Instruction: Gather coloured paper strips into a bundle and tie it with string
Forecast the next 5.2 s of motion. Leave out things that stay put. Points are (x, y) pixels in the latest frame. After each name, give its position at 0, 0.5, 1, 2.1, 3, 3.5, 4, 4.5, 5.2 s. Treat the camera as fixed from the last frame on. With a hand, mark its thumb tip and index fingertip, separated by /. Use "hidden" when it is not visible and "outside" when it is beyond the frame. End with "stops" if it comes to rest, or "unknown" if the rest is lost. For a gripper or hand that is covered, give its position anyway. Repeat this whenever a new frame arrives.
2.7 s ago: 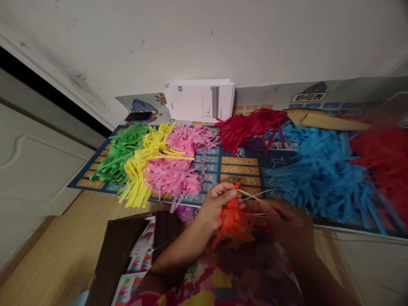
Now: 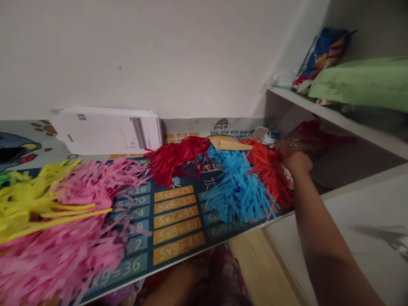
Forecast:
blue fringed paper sheet: (233, 170) (233, 170) (233, 170) (233, 170) (252, 152) (250, 163) (163, 205) (1, 198) (149, 205)
white string: (274, 205) (287, 201) stops

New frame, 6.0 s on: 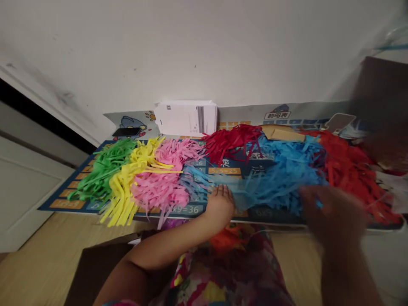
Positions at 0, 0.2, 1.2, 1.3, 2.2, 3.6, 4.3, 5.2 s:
blue fringed paper sheet: (237, 189) (235, 187) (234, 185) (234, 185) (237, 184) (235, 182) (231, 178) (234, 180)
left hand: (229, 200)/(230, 190) (230, 200)/(229, 190) (225, 180)/(222, 184) (225, 181)/(221, 183) (231, 187)/(229, 190) (224, 177)/(222, 178) (227, 178)/(226, 180) (224, 176)/(221, 177)

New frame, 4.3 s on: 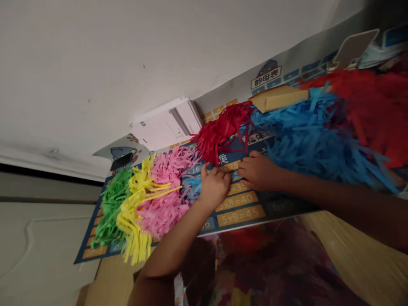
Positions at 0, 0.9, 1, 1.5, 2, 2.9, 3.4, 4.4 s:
blue fringed paper sheet: (235, 175) (239, 175) (239, 175) (239, 174) (237, 174) (237, 176) (230, 181) (234, 221)
left hand: (229, 178)/(229, 180) (225, 176)/(224, 178) (225, 176)/(223, 178) (234, 179)/(232, 180) (230, 176)/(230, 177) (229, 178)/(234, 178) (230, 184)/(235, 180) (239, 211)/(238, 204)
right hand: (244, 177)/(245, 174) (251, 168)/(257, 170) (252, 168)/(256, 169) (246, 169)/(250, 175) (242, 170)/(244, 173) (244, 170)/(243, 172) (235, 182)/(234, 182) (235, 205)/(242, 204)

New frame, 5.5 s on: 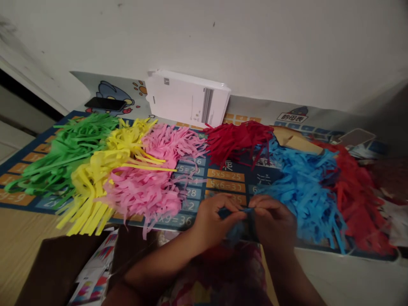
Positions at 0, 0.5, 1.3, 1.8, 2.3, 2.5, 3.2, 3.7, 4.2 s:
blue fringed paper sheet: (239, 223) (228, 223) (227, 222) (233, 225) (231, 221) (232, 221) (234, 221) (232, 226) (245, 219)
left hand: (247, 213)/(241, 216) (238, 197)/(232, 197) (236, 206)/(237, 211) (241, 214)/(243, 214) (246, 211)/(245, 212) (246, 211)/(246, 213) (253, 223)/(251, 211) (249, 225)/(249, 221) (251, 214)/(256, 216)
right hand: (252, 207)/(254, 212) (259, 162)/(256, 164) (248, 206)/(250, 199) (251, 212)/(247, 209) (251, 210)/(251, 207) (250, 211)/(248, 207) (250, 214)/(249, 217) (253, 222)/(253, 223) (263, 217)/(260, 218)

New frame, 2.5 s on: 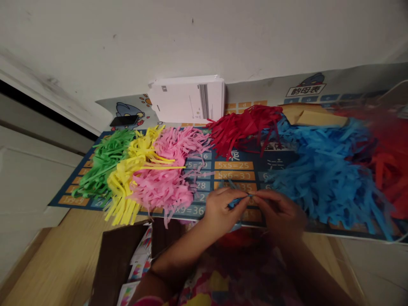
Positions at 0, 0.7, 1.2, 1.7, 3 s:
left hand: (248, 196)/(249, 198) (255, 207)/(253, 196) (251, 209)/(250, 205) (253, 199)/(258, 200) (250, 199)/(251, 196)
right hand: (254, 197)/(253, 193) (254, 199)/(254, 202) (257, 207)/(257, 207) (264, 200)/(262, 201) unknown

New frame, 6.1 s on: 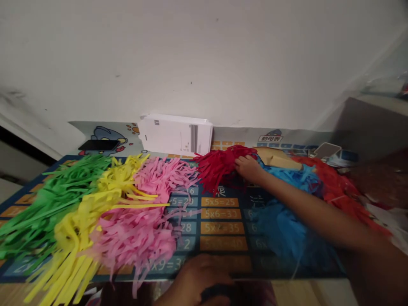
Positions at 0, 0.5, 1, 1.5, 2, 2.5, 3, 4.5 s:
blue fringed paper sheet: (218, 293) outside stops
dark red fringed paper sheet: (223, 162) (219, 162) (237, 145) (231, 152) (210, 151) (215, 225) (235, 227) (227, 233)
left hand: (232, 305)/(239, 289) (244, 212)/(244, 206) (240, 179)/(233, 171) (225, 127)/(230, 123) (184, 102)/(192, 95) (165, 249)/(201, 241) (212, 259)/(223, 248) (213, 228)/(210, 230)
right hand: (237, 167)/(235, 169) (229, 159)/(229, 161) (253, 124)/(248, 122) (239, 131)/(235, 122) (237, 152)/(245, 127) (181, 259)/(163, 234) unknown

